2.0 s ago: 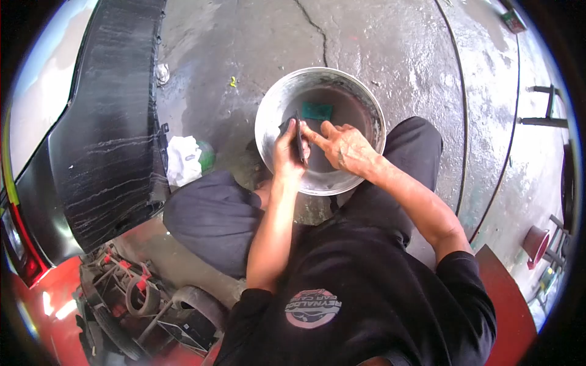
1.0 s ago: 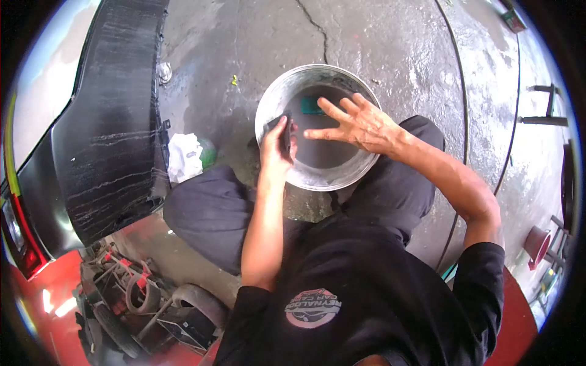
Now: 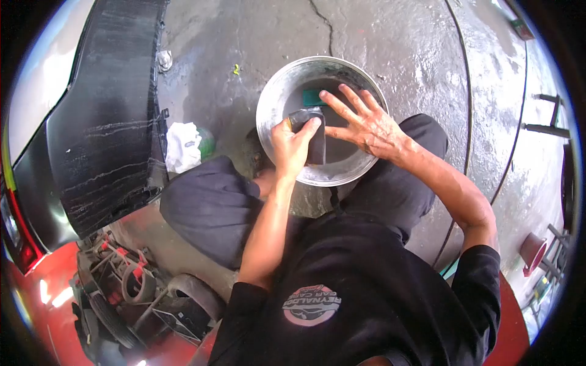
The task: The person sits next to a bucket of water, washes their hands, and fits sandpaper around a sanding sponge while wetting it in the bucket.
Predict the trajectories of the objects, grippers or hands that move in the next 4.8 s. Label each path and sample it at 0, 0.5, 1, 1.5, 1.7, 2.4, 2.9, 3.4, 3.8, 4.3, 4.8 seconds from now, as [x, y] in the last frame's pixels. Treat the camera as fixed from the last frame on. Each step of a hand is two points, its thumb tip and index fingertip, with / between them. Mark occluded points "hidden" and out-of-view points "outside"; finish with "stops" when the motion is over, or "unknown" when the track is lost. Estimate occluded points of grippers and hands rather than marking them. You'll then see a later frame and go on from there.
black sandpaper wrapped around a yellow sponge: [312, 135] [316, 125] [310, 131] [318, 128] [317, 121] [319, 114] [316, 115] [311, 112] [310, 127] [317, 118] [325, 104]
left hand: [316, 121]/[314, 114] [316, 107]/[316, 103] [310, 114]/[310, 108] [318, 113]/[317, 106] [319, 106]/[318, 104] [315, 98]/[310, 97] [313, 117]/[311, 115] [308, 108]/[313, 110] [303, 111]/[308, 110] [305, 115]/[305, 104] [302, 94]/[311, 91]
right hand: [353, 132]/[324, 127] [352, 146]/[327, 136] [352, 147]/[325, 136] [348, 152]/[331, 142] [346, 152]/[332, 143] [331, 136]/[329, 132] [319, 120]/[316, 110] [312, 117]/[307, 99] [307, 127]/[304, 119] [311, 127]/[312, 103] [320, 109]/[329, 92]

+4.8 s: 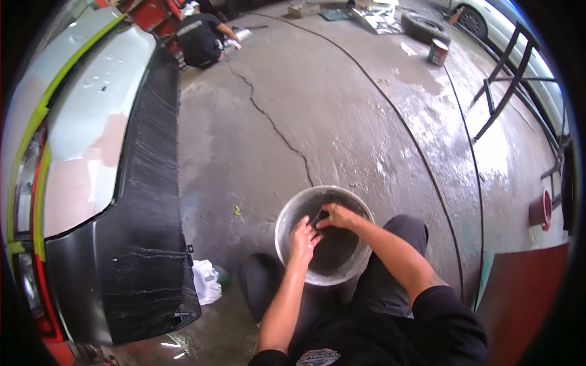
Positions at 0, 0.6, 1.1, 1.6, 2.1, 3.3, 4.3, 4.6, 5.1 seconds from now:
black sandpaper wrapped around a yellow sponge: [320, 222] [323, 249] [316, 246] [323, 235] [325, 237] [334, 242] [346, 227] [340, 230] [347, 229]
left hand: [303, 220]/[307, 216] [286, 218]/[310, 209] [286, 214]/[311, 205] [298, 218]/[319, 213] [270, 226]/[318, 207] [319, 225]/[334, 203] [318, 245]/[330, 227] [324, 252]/[327, 249] [322, 266]/[321, 266]
right hand: [318, 228]/[320, 212] [316, 236]/[323, 234] [308, 231]/[314, 227] [313, 223]/[323, 219] [319, 223]/[320, 217] [324, 229]/[334, 224] [341, 213]/[343, 211] [331, 222]/[336, 218] [335, 221]/[342, 214]

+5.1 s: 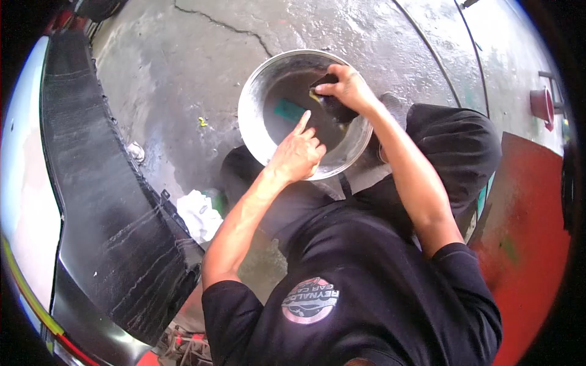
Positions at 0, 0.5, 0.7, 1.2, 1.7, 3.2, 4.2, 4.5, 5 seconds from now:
black sandpaper wrapped around a yellow sponge: [333, 101] [319, 123] [322, 119] [324, 107] [318, 113] [308, 135] [312, 121] [313, 124] [308, 129]
right hand: [315, 94]/[321, 84] [305, 109]/[311, 96] [304, 107]/[307, 100] [307, 99]/[311, 91] [302, 104]/[308, 92] [291, 130]/[295, 123] [295, 112]/[299, 107] [298, 110]/[304, 104] [293, 125]/[295, 114]

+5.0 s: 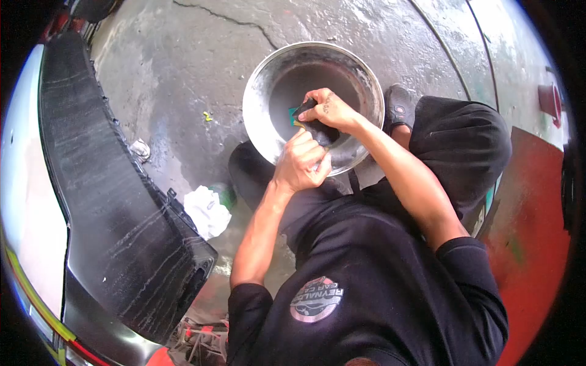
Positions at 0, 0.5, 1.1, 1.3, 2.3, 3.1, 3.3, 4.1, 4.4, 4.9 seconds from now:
black sandpaper wrapped around a yellow sponge: [316, 124] [326, 107] [312, 103] [315, 106] [324, 108] [330, 113] [333, 97] [320, 122] [332, 102] [318, 129]
left hand: [325, 156]/[319, 158] [316, 106]/[317, 107] [326, 108]/[318, 103] [316, 108]/[313, 106] [336, 139]/[320, 144] [333, 149]/[321, 154] [331, 148]/[320, 154] [325, 148]/[323, 144] [316, 145]/[318, 128] [312, 129]/[317, 114]
right hand: [301, 120]/[302, 108] [322, 98]/[322, 96] [307, 91]/[308, 90] [311, 98]/[307, 93] [307, 104]/[309, 93] [314, 100]/[313, 96] [314, 96]/[310, 86] [309, 121]/[306, 98] [314, 97]/[319, 84] [304, 121]/[309, 103]

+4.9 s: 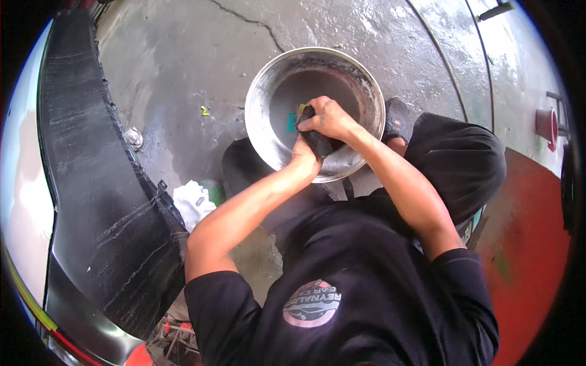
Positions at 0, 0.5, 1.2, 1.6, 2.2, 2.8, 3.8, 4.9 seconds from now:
black sandpaper wrapped around a yellow sponge: [317, 134] [322, 132] [325, 113] [339, 94] [328, 113] [320, 124] [340, 98] [333, 118]
left hand: [309, 134]/[315, 119] [293, 135]/[305, 118] [312, 145]/[312, 135] [313, 143]/[313, 134] [307, 140]/[310, 128] [300, 145]/[298, 129] [313, 141]/[317, 138] [301, 148]/[319, 143]
right hand: [304, 124]/[310, 107] [310, 122]/[314, 115] [311, 104]/[311, 94] [324, 86]/[327, 77] [313, 106]/[321, 98] [306, 117]/[312, 102] [324, 90]/[327, 82] [320, 107]/[322, 98]

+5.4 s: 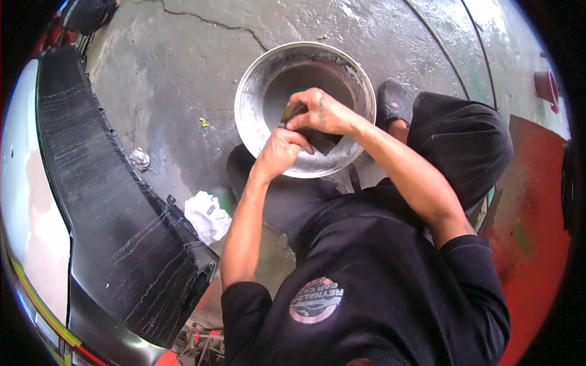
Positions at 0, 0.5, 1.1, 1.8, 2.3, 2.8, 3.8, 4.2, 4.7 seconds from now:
black sandpaper wrapped around a yellow sponge: [309, 129] [331, 89] [331, 103] [326, 118] [333, 95] [326, 101] [313, 102] [268, 109] [280, 117]
left hand: [294, 147]/[307, 149] [286, 136]/[311, 113] [288, 137]/[314, 120] [295, 139]/[296, 131] [283, 133]/[308, 108] [295, 134]/[305, 109] [294, 116]/[283, 94] [273, 100]/[269, 90] [277, 105]/[279, 100]
right hand: [293, 126]/[293, 113] [311, 88]/[312, 77] [315, 101]/[321, 87] [306, 116]/[314, 100] [315, 88]/[318, 79] [309, 93]/[310, 83] [301, 87]/[301, 83] [295, 94]/[284, 88] [294, 114]/[279, 96]

